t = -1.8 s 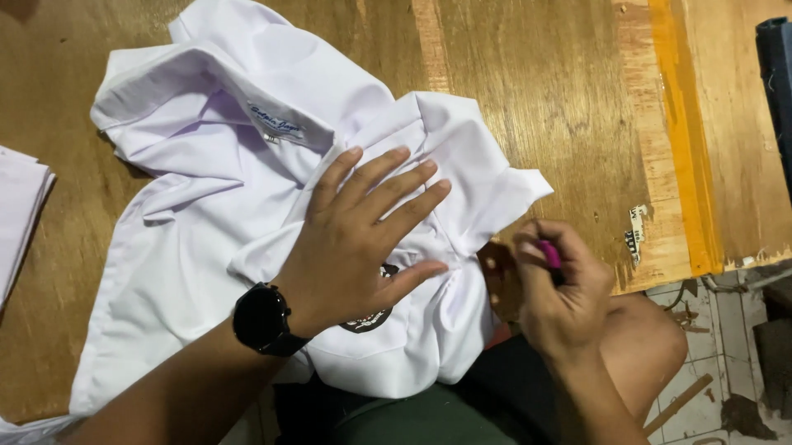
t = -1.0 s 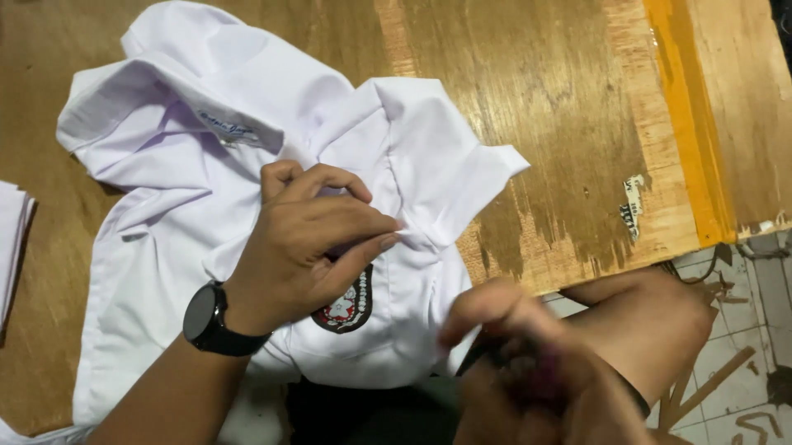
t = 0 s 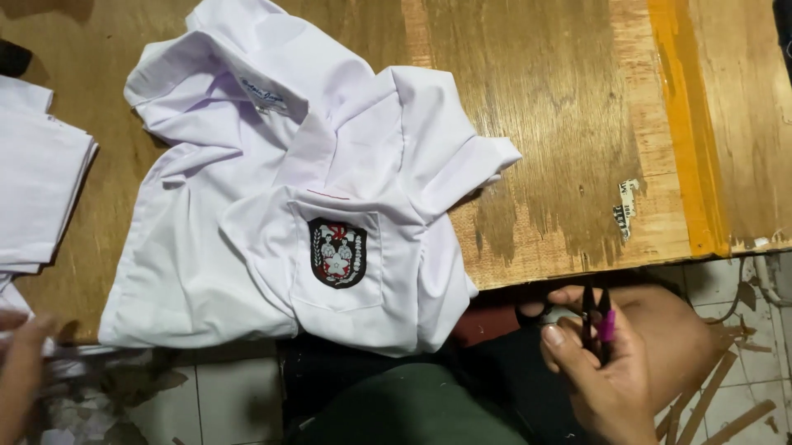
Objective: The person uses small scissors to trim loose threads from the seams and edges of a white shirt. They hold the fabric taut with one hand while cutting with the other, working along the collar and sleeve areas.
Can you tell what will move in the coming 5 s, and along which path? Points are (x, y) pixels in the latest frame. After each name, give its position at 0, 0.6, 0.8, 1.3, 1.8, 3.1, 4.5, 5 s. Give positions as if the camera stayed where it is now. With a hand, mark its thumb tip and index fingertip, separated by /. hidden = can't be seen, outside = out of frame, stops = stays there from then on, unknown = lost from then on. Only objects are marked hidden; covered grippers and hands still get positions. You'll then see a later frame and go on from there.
white shirt with badge: (303, 192) (300, 193) (304, 193) (287, 182) (289, 182) (285, 174) stops
black and pink thread snips: (599, 326) (576, 341) (553, 298) (519, 202) (509, 195) (498, 285) (481, 281) (482, 281)
left hand: (45, 315)/(34, 321) (396, 246)/(419, 206) (400, 267)/(414, 237) (445, 228)/(437, 218) (429, 242)/(427, 216) (429, 250)/(422, 233) stops
right hand: (547, 330)/(553, 299) (520, 334)/(521, 310) (483, 275)/(501, 217) (478, 223)/(469, 223) (468, 213)/(461, 224) (480, 288)/(495, 245) (463, 277)/(484, 251) (462, 275)/(485, 253)

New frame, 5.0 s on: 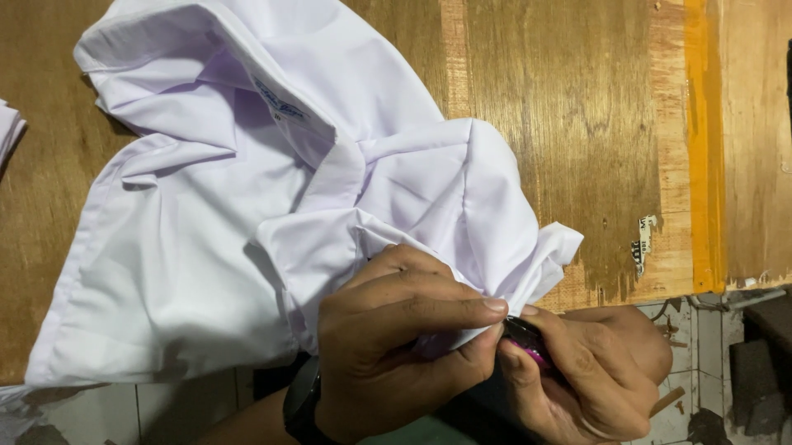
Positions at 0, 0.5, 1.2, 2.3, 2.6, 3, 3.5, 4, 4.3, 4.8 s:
white shirt with badge: (297, 198) (296, 197) (298, 197) (315, 203) (315, 203) (333, 205) (322, 201) (334, 253) (368, 240) (318, 179)
black and pink thread snips: (530, 344) (528, 342) (528, 340) (604, 309) (647, 330) (598, 337) (509, 349) (577, 353) (589, 180) (512, 230)
left hand: (496, 320)/(496, 312) (497, 316)/(500, 308) (503, 316)/(502, 306) (431, 323)/(451, 333) outside (526, 304)/(522, 307) (492, 312)/(417, 216) unknown
right hand: (505, 333)/(533, 311) (508, 330)/(531, 310) (513, 332)/(524, 319) (600, 328)/(605, 287) (649, 348)/(625, 307) (577, 330)/(584, 301) (468, 336)/(481, 301) (533, 340)/(533, 362) (541, 171)/(568, 235) (494, 238)/(503, 192)

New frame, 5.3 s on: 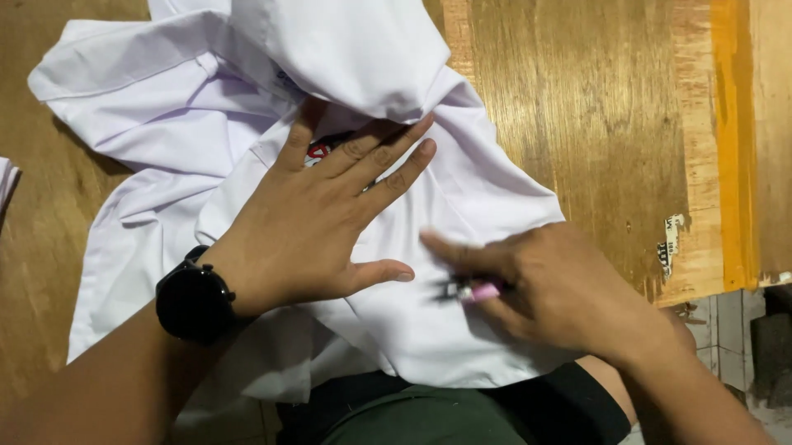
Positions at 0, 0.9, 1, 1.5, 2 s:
white shirt with badge: (316, 198) (336, 206) (347, 215) (337, 248) (328, 293)
black and pink thread snips: (473, 290) outside outside (574, 399) outside
left hand: (415, 279)/(430, 148) (373, 250)/(433, 150) (403, 248)/(437, 156) outside/(479, 404) outside/(467, 375)
right hand: (474, 294)/(426, 239) outside outside (529, 392)/(541, 417) outside

